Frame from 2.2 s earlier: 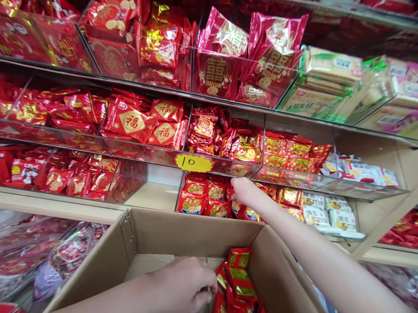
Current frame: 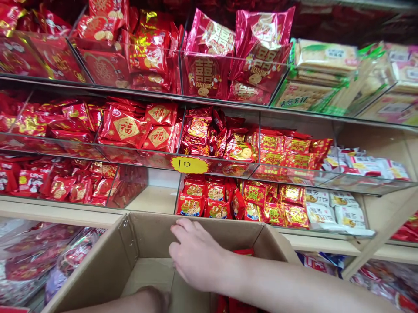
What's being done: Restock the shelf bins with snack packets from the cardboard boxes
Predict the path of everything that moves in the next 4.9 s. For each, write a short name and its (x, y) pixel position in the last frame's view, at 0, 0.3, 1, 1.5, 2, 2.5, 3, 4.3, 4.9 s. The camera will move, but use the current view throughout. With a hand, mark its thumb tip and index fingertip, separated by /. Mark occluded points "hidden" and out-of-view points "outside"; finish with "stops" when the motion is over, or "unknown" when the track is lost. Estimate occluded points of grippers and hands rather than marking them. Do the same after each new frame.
red and gold snack packet: hidden hidden (198, 216) (194, 202) (187, 208) (192, 226) (193, 223) (241, 203) (235, 202)
right hand: (178, 262)/(178, 255) (181, 268)/(183, 261) (202, 204)/(205, 204) (211, 197)/(214, 202) (196, 232)/(192, 231) (197, 217)/(200, 208) (203, 206)/(206, 207) (241, 200)/(242, 193) (234, 199)/(237, 198)

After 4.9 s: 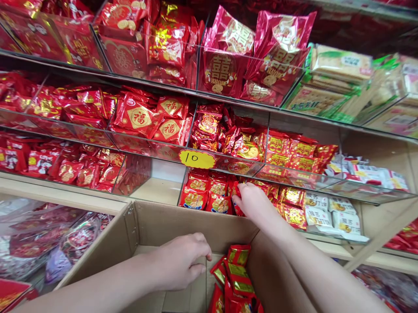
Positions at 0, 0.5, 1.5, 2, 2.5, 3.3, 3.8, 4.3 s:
red and gold snack packet: hidden hidden hidden hidden hidden (211, 273) (207, 247) (207, 245)
left hand: (203, 271)/(213, 264) (205, 258)/(217, 262) (211, 206)/(216, 199) unknown
right hand: (236, 195)/(239, 195) (237, 204)/(238, 198) (238, 200)/(237, 199) (229, 275)/(228, 263) unknown

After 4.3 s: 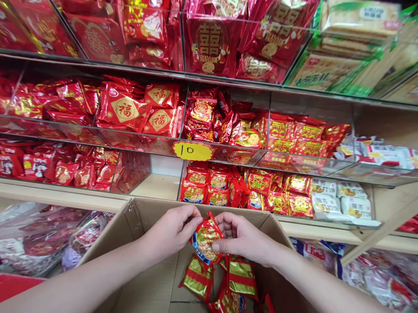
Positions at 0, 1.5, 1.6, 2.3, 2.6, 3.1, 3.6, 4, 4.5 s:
red and gold snack packet: (207, 240) (211, 216) (210, 216) (212, 179) (214, 181) (211, 177) (213, 178) stops
left hand: (201, 217)/(198, 227) (203, 212)/(198, 202) (203, 213)/(196, 203) (201, 243)/(213, 234) (199, 244)/(212, 237) (197, 249)/(206, 249) (196, 254)/(202, 257) (194, 258)/(199, 260) (171, 282)/(182, 263)
right hand: (214, 250)/(213, 230) (229, 207)/(231, 214) (225, 213)/(226, 211) (222, 181)/(216, 170) (224, 178)/(217, 174) (223, 174)/(219, 173) (221, 176)/(218, 175) (225, 176)/(222, 178) (199, 299)/(194, 267)

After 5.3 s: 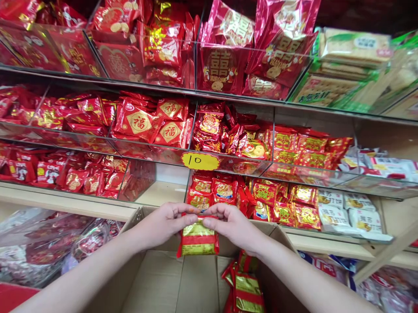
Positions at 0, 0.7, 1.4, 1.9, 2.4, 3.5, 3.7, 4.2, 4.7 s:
red and gold snack packet: (198, 237) (191, 231) (198, 207) (199, 219) (226, 195) (226, 189) (224, 186) stops
left hand: (199, 220)/(206, 216) (195, 213)/(200, 213) (193, 201)/(188, 187) (196, 205)/(195, 196) (193, 202)/(192, 195) (192, 210)/(194, 208) (193, 212)/(196, 210) (194, 217)/(198, 217) (194, 219)/(199, 222)
right hand: (203, 225)/(203, 216) (207, 236)/(198, 222) (214, 208)/(214, 203) (206, 223)/(210, 194) (231, 197)/(228, 187) (234, 187)/(231, 181) (235, 186)/(231, 186) (229, 187)/(226, 187) (231, 190)/(227, 187)

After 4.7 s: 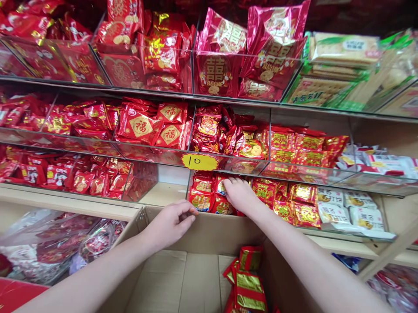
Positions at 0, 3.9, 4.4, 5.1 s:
left hand: (194, 217)/(199, 220) (195, 252)/(195, 253) (193, 254)/(193, 256) (193, 259)/(192, 260)
right hand: (230, 189)/(227, 186) (212, 171)/(211, 170) (209, 228)/(205, 213) outside

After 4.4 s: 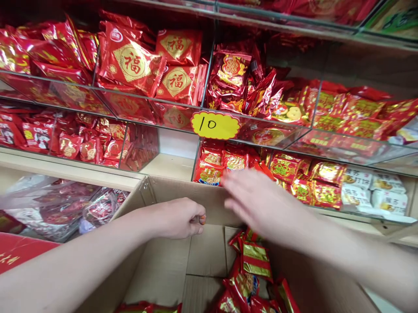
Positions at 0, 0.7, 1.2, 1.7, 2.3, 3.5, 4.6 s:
red and gold snack packet: hidden hidden (231, 228) (228, 217) (227, 208) (229, 201) (232, 160)
left hand: (201, 229)/(200, 230) (201, 234)/(199, 234) (228, 238)/(231, 224) (229, 213)/(228, 206) (220, 192)/(211, 198) (210, 184)/(206, 189) (216, 200)/(221, 188)
right hand: (225, 204)/(217, 186) (233, 298)/(236, 308) (232, 208)/(236, 213) (233, 233)/(227, 217) (233, 213)/(237, 193) (246, 227)/(241, 202) (238, 169)/(235, 151)

